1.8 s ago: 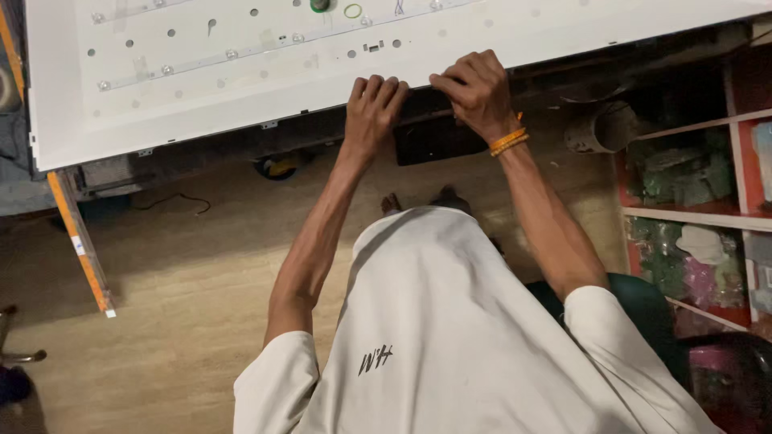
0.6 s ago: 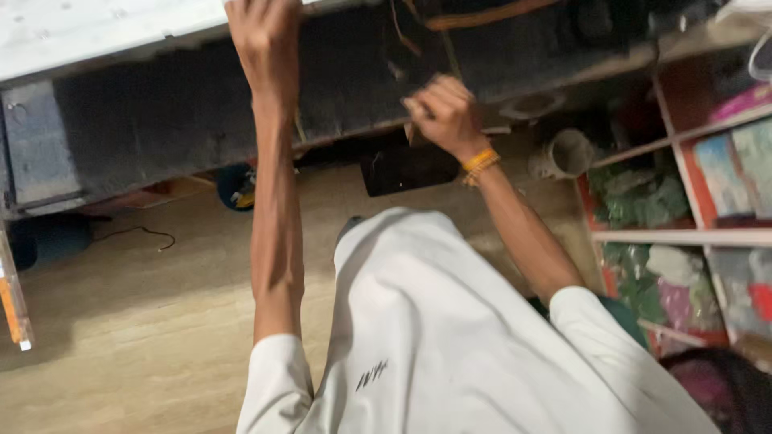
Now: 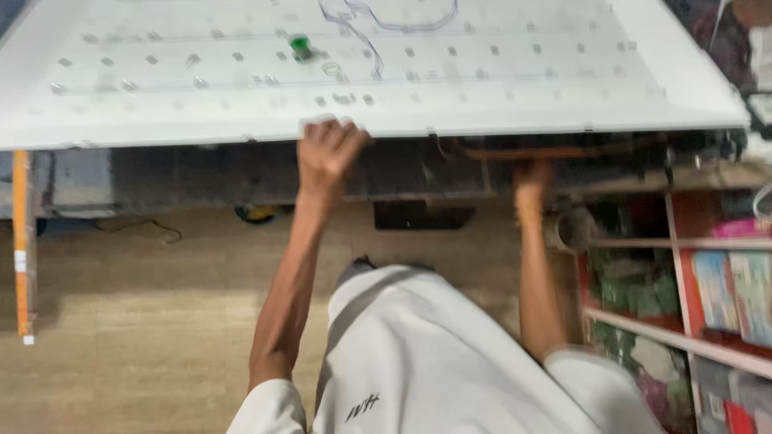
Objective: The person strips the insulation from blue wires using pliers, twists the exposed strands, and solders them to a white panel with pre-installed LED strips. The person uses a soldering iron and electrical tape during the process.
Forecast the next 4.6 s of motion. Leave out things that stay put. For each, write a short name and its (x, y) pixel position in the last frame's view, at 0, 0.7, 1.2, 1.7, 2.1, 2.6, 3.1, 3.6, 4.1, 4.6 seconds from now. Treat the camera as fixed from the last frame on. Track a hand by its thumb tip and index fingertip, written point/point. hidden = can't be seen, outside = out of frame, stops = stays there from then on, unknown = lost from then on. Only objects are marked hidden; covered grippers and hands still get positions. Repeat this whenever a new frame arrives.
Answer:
white LED backlight panel: (368, 60) (335, 116) (337, 105) (327, 125) stops
blue-handled cutting pliers: hidden (392, 133) (451, 156) (439, 163) (430, 168) (389, 154) (382, 142) (382, 112) (382, 99) (379, 99)
long blue wire: (392, 27) (392, 27) (392, 27) (392, 27) (370, 91) (346, 95) (342, 93) (337, 87) (333, 80) (332, 80)
left hand: (358, 140)/(359, 129) (355, 216)/(361, 206) (370, 219)/(360, 211) (332, 80)/(322, 93) (346, 86)/(334, 90) (344, 74)/(338, 54) (344, 72)/(345, 58) (343, 67)/(342, 56) stops
right hand: (520, 152)/(520, 143) (387, 181)/(394, 140) (454, 178)/(449, 145) (436, 191)/(423, 156) (420, 192)/(420, 162) (380, 175)/(380, 148) (383, 161)/(377, 136) (382, 126)/(382, 104) (383, 114)/(385, 100) (383, 113)/(382, 99)

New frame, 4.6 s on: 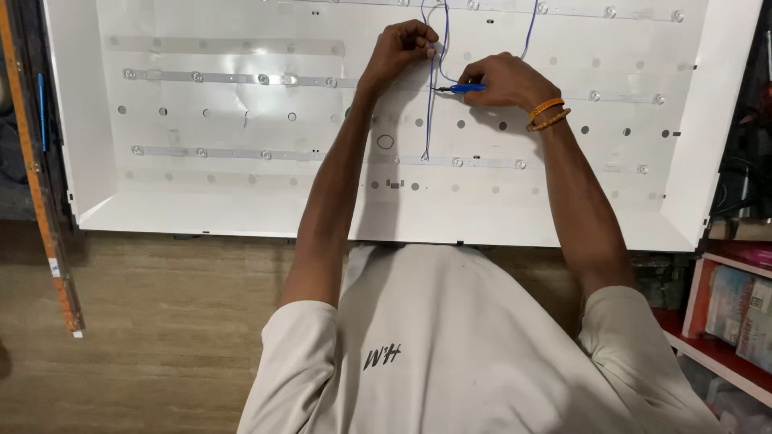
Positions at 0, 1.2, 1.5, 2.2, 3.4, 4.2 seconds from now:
blue-handled cutting pliers: (466, 88) (465, 80) (466, 81) (464, 79) (464, 81) (479, 120)
left hand: (433, 52)/(434, 43) (433, 55)/(434, 45) (432, 54)/(434, 43) (429, 48)/(433, 42) (429, 54)/(433, 47) (411, 67)/(409, 56)
right hand: (470, 102)/(466, 88) (465, 93)/(462, 77) (467, 96)/(462, 78) (465, 93)/(461, 76) (467, 96)/(461, 74) (475, 133)/(489, 108)

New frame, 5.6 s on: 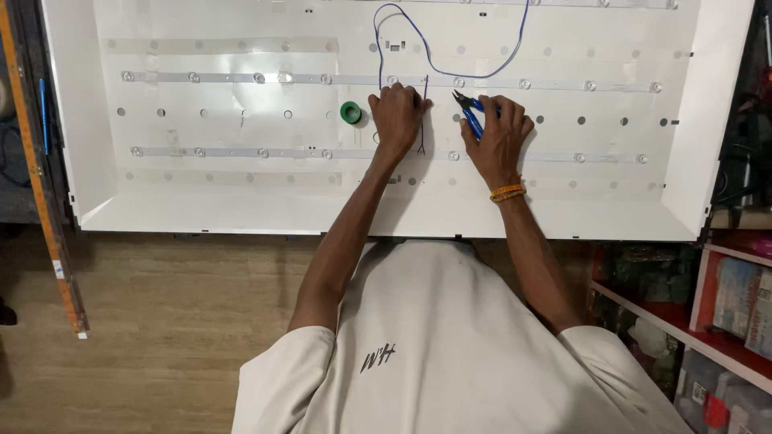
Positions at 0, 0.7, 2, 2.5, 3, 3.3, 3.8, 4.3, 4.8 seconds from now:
blue-handled cutting pliers: (472, 110) (472, 110) (496, 119) stops
short blue wire piece: (423, 116) (424, 113) (426, 124) (428, 125) (432, 129) stops
left hand: (429, 104)/(415, 110) (427, 102)/(416, 108) (420, 110)/(418, 105) (424, 113)/(421, 110) (434, 114)/(429, 108) (435, 114)/(431, 109) (434, 118)/(433, 110) (432, 116)/(430, 118) (425, 113)/(421, 118)
right hand: (463, 123)/(482, 101) (463, 123)/(482, 101) (427, 111)/(440, 104) (429, 116)/(441, 106) (438, 114)/(451, 102) (438, 116)/(453, 101) (438, 119)/(452, 106) (443, 126)/(433, 125) (436, 119)/(434, 112)

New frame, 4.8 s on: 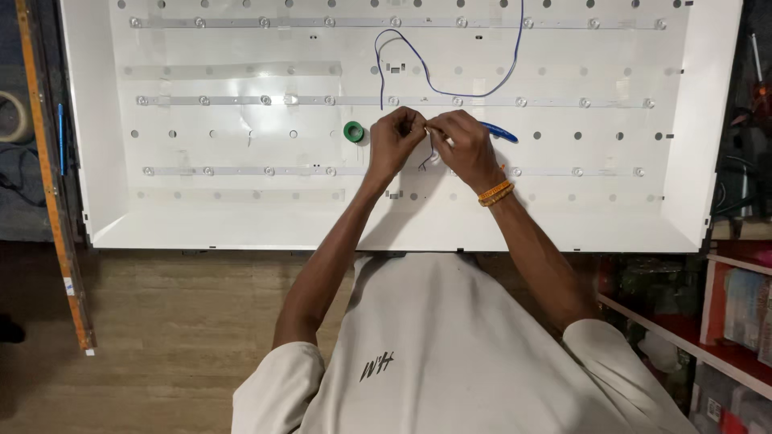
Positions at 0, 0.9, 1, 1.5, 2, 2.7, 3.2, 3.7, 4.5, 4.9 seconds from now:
gray soldering iron: hidden hidden hidden hidden outside (699, 144) (469, 145) stops
short blue wire piece: (429, 142) (427, 141) (427, 141) (432, 140) (414, 147) (418, 144) (427, 128) stops
right hand: (433, 129)/(431, 123) (442, 124)/(441, 127) (442, 124)/(441, 127) (452, 122)/(450, 119) outside (674, 135)/(683, 139) (458, 140)/(464, 134) (459, 144)/(461, 141) stops

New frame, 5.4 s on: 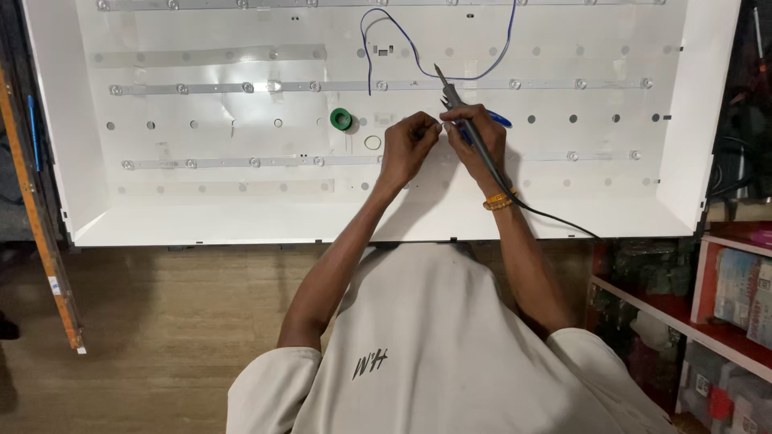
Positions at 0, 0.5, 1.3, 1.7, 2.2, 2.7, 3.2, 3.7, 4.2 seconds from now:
gray soldering iron: (462, 119) (456, 120) (669, 188) (727, 335) (717, 322) (706, 317) (695, 311) (715, 285) (475, 152)
short blue wire piece: (438, 127) (437, 128) (429, 126) (421, 137) (422, 138) (423, 138) (424, 137) (423, 135) (427, 126)
right hand: (446, 122)/(450, 112) (448, 128)/(448, 116) (646, 173)/(655, 173) outside/(771, 303) (762, 320)/(750, 300) (732, 300)/(737, 294) (724, 289)/(717, 291) (728, 264)/(730, 252) (467, 152)/(478, 146)

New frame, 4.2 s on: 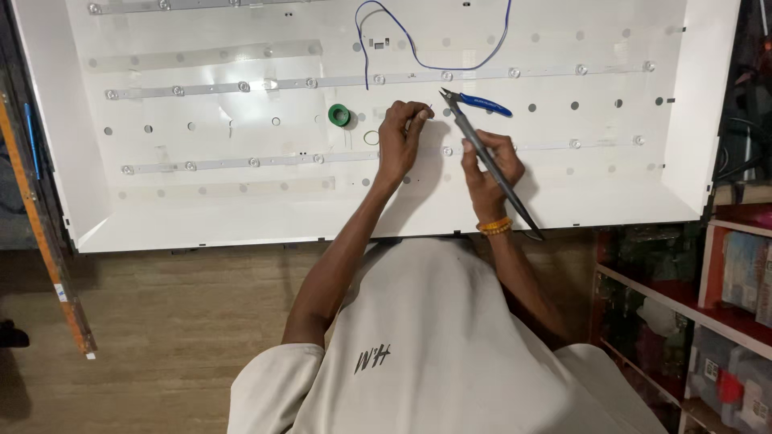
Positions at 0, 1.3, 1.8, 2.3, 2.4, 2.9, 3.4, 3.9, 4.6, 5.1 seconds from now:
gray soldering iron: (475, 142) (469, 144) (461, 115) (453, 115) (454, 116) (582, 92) (722, 314) (706, 295) (509, 129) (614, 142)
short blue wire piece: (426, 117) (426, 115) (435, 120) (434, 119) (434, 120) (419, 140) (409, 138) (405, 141) (403, 113) (403, 113)
left hand: (424, 110)/(428, 112) (428, 109)/(429, 111) (437, 118)/(435, 118) (435, 119)/(435, 117) (435, 119)/(436, 117) (424, 126)/(426, 125) (414, 115)/(421, 117) (409, 116)/(412, 116) (378, 99)/(385, 84) (357, 81)/(362, 74)
right hand: (467, 142)/(478, 135) (457, 138)/(465, 132) (448, 117)/(445, 103) (448, 117)/(444, 109) (447, 118)/(444, 110) (570, 91)/(571, 87) (750, 286)/(769, 284) (720, 270)/(732, 267) (491, 123)/(493, 119) (607, 134)/(607, 124)

